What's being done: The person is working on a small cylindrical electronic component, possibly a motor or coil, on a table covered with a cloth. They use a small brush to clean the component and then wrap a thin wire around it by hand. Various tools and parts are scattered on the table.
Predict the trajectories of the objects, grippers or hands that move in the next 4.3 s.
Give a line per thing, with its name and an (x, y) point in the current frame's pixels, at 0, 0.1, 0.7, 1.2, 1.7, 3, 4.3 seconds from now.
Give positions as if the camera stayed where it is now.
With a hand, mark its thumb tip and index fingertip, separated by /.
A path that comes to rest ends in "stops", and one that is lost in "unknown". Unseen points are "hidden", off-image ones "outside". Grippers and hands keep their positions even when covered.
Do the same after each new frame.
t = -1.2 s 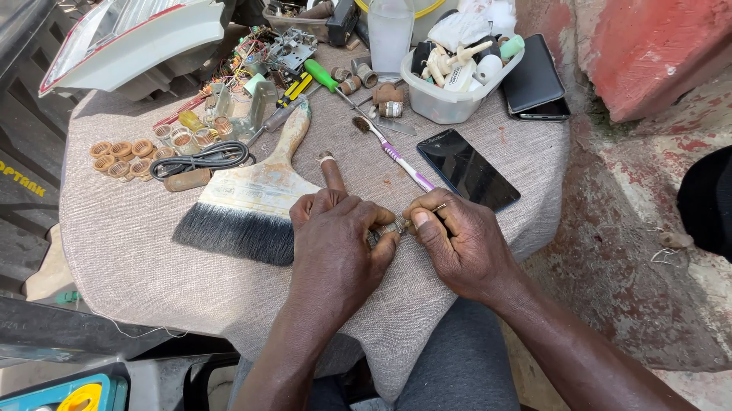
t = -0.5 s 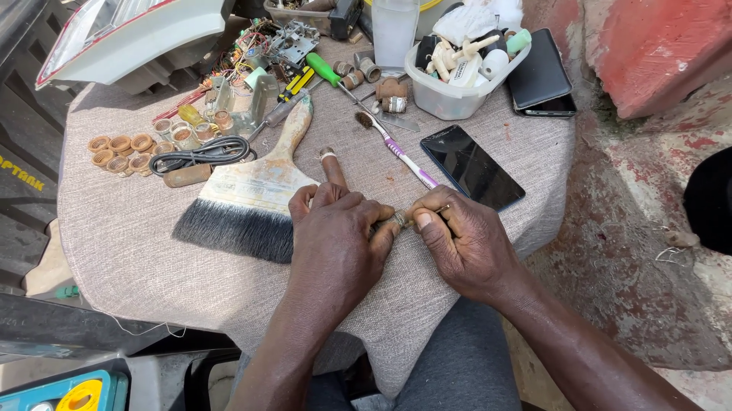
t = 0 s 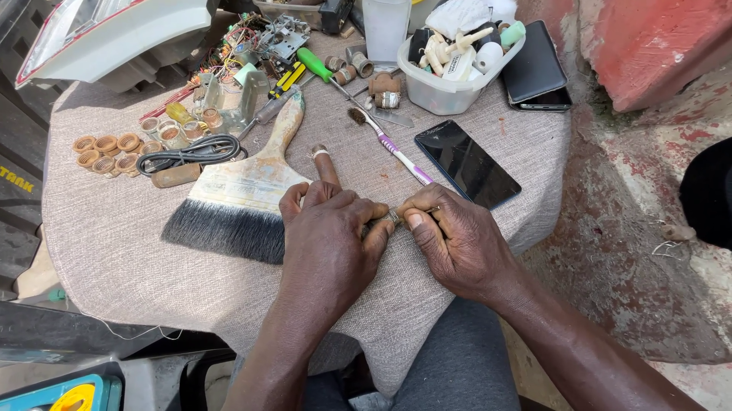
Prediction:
right hand: (412, 206)/(399, 213) (407, 208)/(397, 214) (406, 206)/(395, 212) (425, 195)/(407, 204) (416, 202)/(401, 209) (408, 202)/(397, 209) (414, 199)/(403, 204)

